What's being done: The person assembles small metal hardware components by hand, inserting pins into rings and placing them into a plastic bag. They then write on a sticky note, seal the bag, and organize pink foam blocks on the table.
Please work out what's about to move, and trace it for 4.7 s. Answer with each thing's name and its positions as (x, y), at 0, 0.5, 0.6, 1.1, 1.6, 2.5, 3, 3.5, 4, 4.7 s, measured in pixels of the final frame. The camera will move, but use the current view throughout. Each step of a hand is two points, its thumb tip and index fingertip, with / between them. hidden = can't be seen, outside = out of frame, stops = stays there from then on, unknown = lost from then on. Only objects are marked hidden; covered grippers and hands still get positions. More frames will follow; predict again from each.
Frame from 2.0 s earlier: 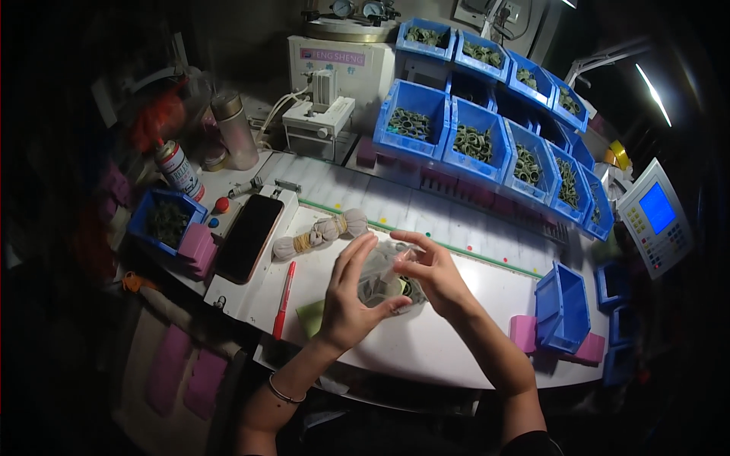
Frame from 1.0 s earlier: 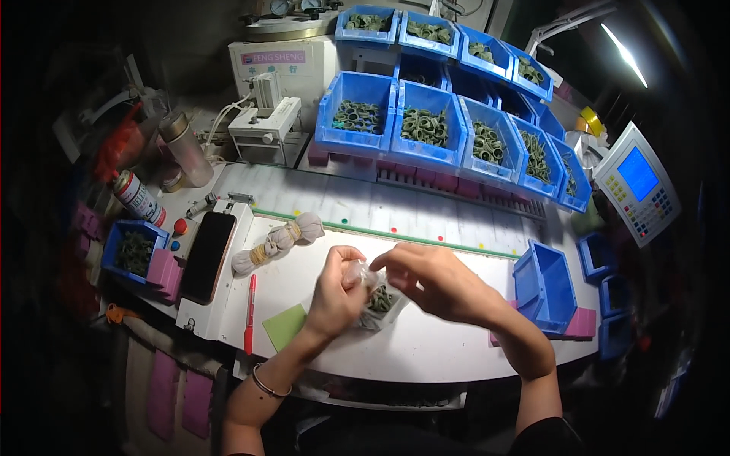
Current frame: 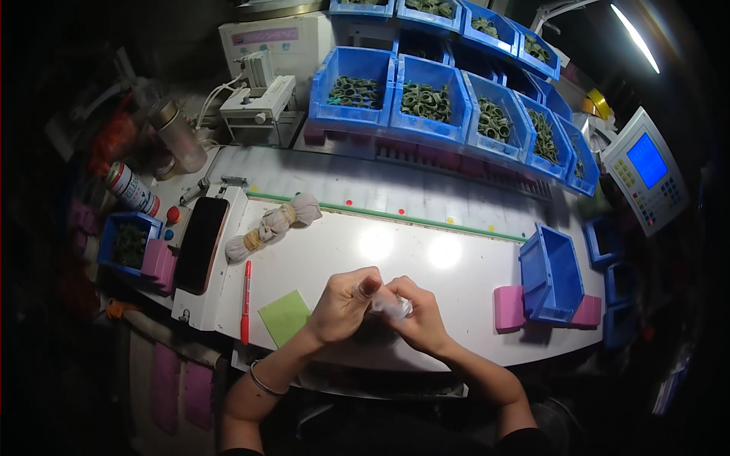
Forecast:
left hand: (380, 280)/(382, 303) (386, 309)/(390, 299) (384, 314)/(391, 304) (361, 337)/(367, 329) (382, 314)/(382, 307) (385, 310)/(388, 310) (383, 325)/(393, 309) (382, 318)/(391, 308) (380, 318)/(380, 312) (378, 328)/(385, 321)
right hand: (382, 314)/(378, 298) (394, 311)/(399, 310) (396, 307)/(396, 307) (421, 290)/(416, 296) (408, 298)/(397, 304) (404, 326)/(403, 321) (395, 325)/(392, 307) (395, 320)/(399, 311) (387, 316)/(396, 307) (390, 316)/(389, 320)

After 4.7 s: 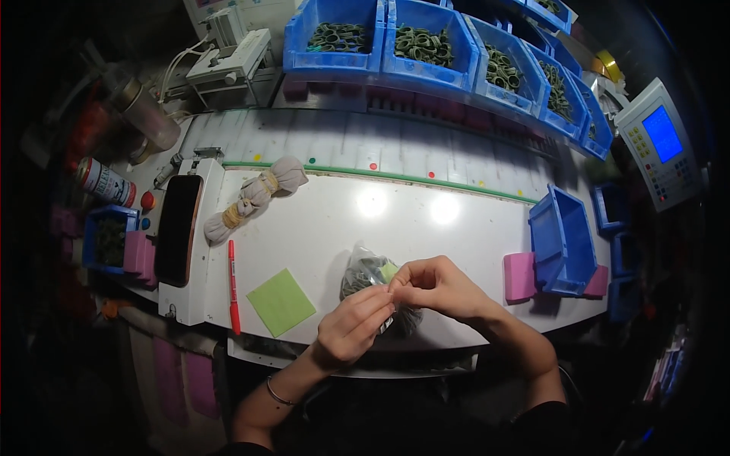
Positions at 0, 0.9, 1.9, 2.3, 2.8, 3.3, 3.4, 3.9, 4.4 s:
clear plastic bag of rings: (376, 287) (375, 299) (609, 363) (624, 328) hidden hidden hidden hidden hidden
empty blue bin: (561, 241) (561, 241) (561, 241) (561, 241) (561, 241) (559, 240) (568, 242) (543, 64) outside
blue bin with green and teal rings: (335, 36) (335, 36) (335, 36) (335, 36) (335, 36) (335, 36) (335, 36) (329, 55) (292, 101)
left hand: (380, 307)/(387, 301) (356, 310)/(349, 306) (420, 317)/(422, 298) (410, 313)/(414, 303) (408, 320)/(415, 308) (414, 258)/(427, 247) (376, 178)/(375, 163) (301, 82)/(305, 85) (260, 155)/(268, 154)
right hand: (392, 294)/(391, 297) (385, 285)/(396, 288) (617, 355)/(614, 357) (627, 337)/(629, 334) (642, 333)/(644, 328) (545, 294)/(550, 273) (550, 295)/(555, 277) (577, 166)/(572, 135) (354, 23)/(349, 6)

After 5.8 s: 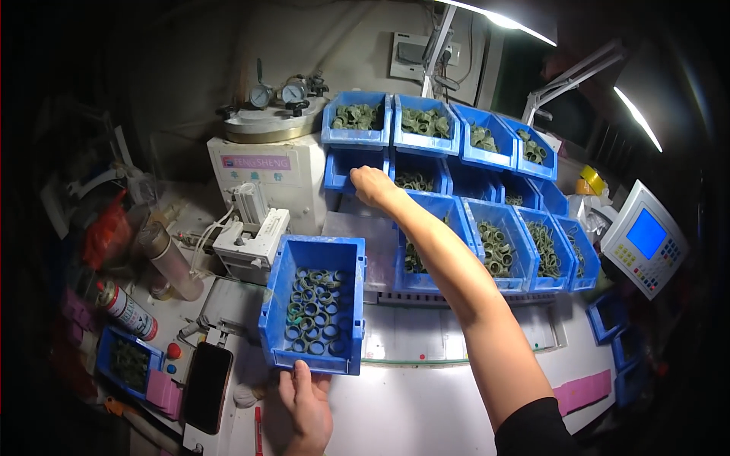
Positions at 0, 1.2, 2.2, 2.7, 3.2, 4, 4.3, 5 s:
blue bin with green and teal rings: (316, 303) (343, 238) (351, 242) stops
pink block: hidden hidden (316, 258) hidden hidden (380, 412) (388, 422) (394, 421)
pink block: hidden hidden hidden (325, 250) (329, 270) (410, 383) (418, 392) (412, 412)
left hand: (296, 361)/(297, 347) (297, 278)/(309, 298) (305, 269)/(310, 263) (297, 277)/(296, 262) (302, 325)/(304, 313) (345, 409)/(388, 416) (348, 422)/(394, 425) (379, 430)/(398, 425)
right hand: (360, 190)/(358, 185) (422, 339)/(412, 335) (383, 247)/(361, 240) (314, 264)/(314, 259) (316, 296)/(318, 271) (400, 416)/(400, 386) (409, 429)/(417, 402) outside/(395, 422)

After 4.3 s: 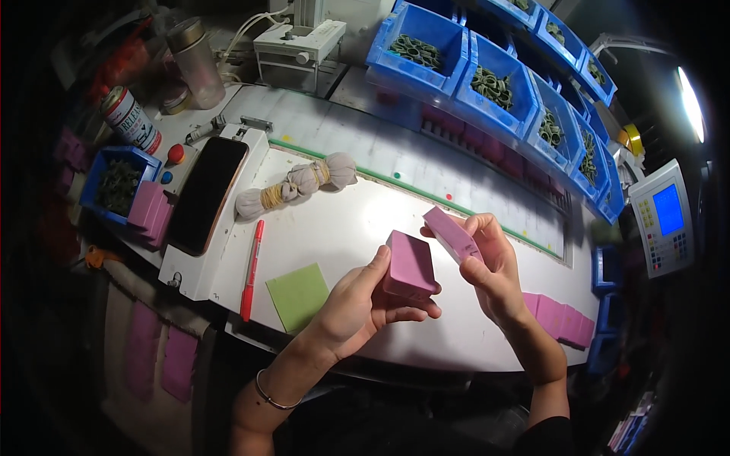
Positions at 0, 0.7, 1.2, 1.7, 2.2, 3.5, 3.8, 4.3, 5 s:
pink block: (409, 266) (414, 267) (271, 241) (103, 246) (158, 311) (130, 195) stops
pink block: (452, 235) (434, 264) (292, 239) (117, 241) (172, 305) (142, 202) stops
white drawer: (348, 373) (348, 373) (348, 373) (348, 373) (348, 373) (348, 373) (317, 348) (349, 357) (348, 359)
left hand: (379, 242)/(425, 263) (412, 263)/(424, 269) (250, 258)/(255, 233) (83, 255)/(106, 268) (137, 327)/(162, 325) (111, 212)/(109, 208) (253, 327)/(252, 332) (274, 331)/(271, 333) (268, 328)/(266, 327)
right hand: (456, 262)/(464, 233) (410, 315)/(429, 258) (357, 326)/(361, 267) (367, 315)/(361, 299) (182, 231)/(162, 197) (311, 308)/(294, 301) (323, 379)/(298, 356) (312, 374)/(317, 352) (305, 379)/(310, 361)

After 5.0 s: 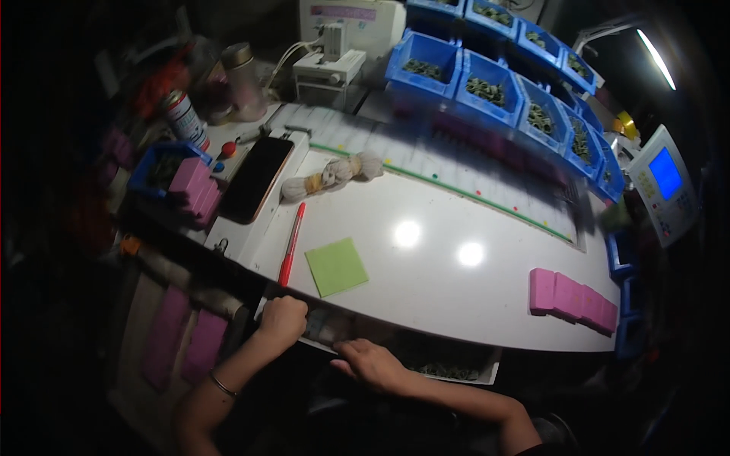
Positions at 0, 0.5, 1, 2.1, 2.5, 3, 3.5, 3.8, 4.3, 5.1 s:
blue handwritten note: hidden (315, 322) (338, 344) (363, 339) (297, 316) hidden hidden hidden hidden hidden
left hand: (300, 316)/(298, 317) (295, 322)/(292, 323) (304, 345)/(299, 348) (352, 329)/(352, 329) (305, 315)/(298, 313) (294, 304)/(291, 295) (348, 279)/(349, 267) (358, 273)/(352, 258) (357, 271)/(357, 257) (501, 244)/(507, 218)
right hand: (333, 363)/(339, 347) (341, 363)/(344, 349) (362, 348)/(358, 346) (382, 333)/(383, 341) (376, 347)/(372, 347) (410, 327)/(409, 321) (400, 132)/(406, 123) (398, 115)/(402, 103) (395, 114)/(396, 104) (563, 202)/(563, 198)

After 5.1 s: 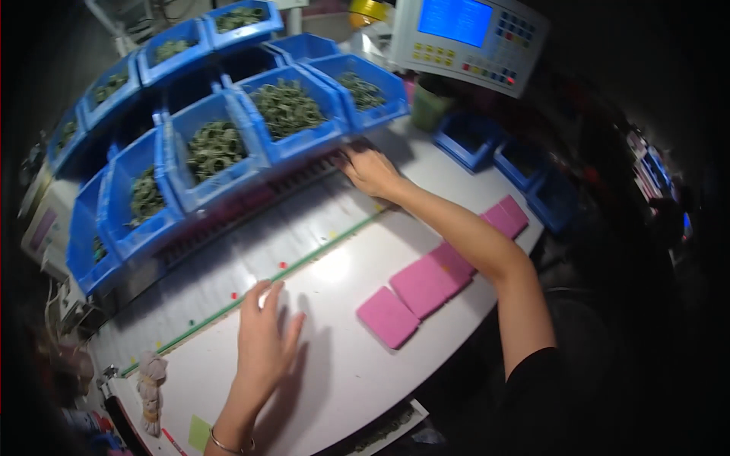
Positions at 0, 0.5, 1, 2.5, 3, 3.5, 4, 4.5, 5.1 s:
long row of pink blocks: (439, 274) (452, 259) (450, 267) stops
row of four pink blocks: outside outside outside (251, 410) (264, 367) stops
green sticky note pad: (202, 434) (202, 434) (202, 434) (202, 434) (228, 427) outside outside hidden hidden
left hand: (304, 318)/(286, 286) (407, 330)/(376, 284) (370, 419)/(343, 398) (263, 433)/(226, 409) (254, 423)/(204, 406) outside/(244, 445) outside outside (285, 446)/(279, 442)
right hand: (355, 162)/(355, 154) (507, 203)/(507, 195) (410, 256)/(394, 245) (302, 393)/(259, 369) (326, 367)/(295, 318) (334, 352)/(297, 313) (328, 340)/(307, 303) (330, 350)/(300, 311) (510, 87)/(512, 68)

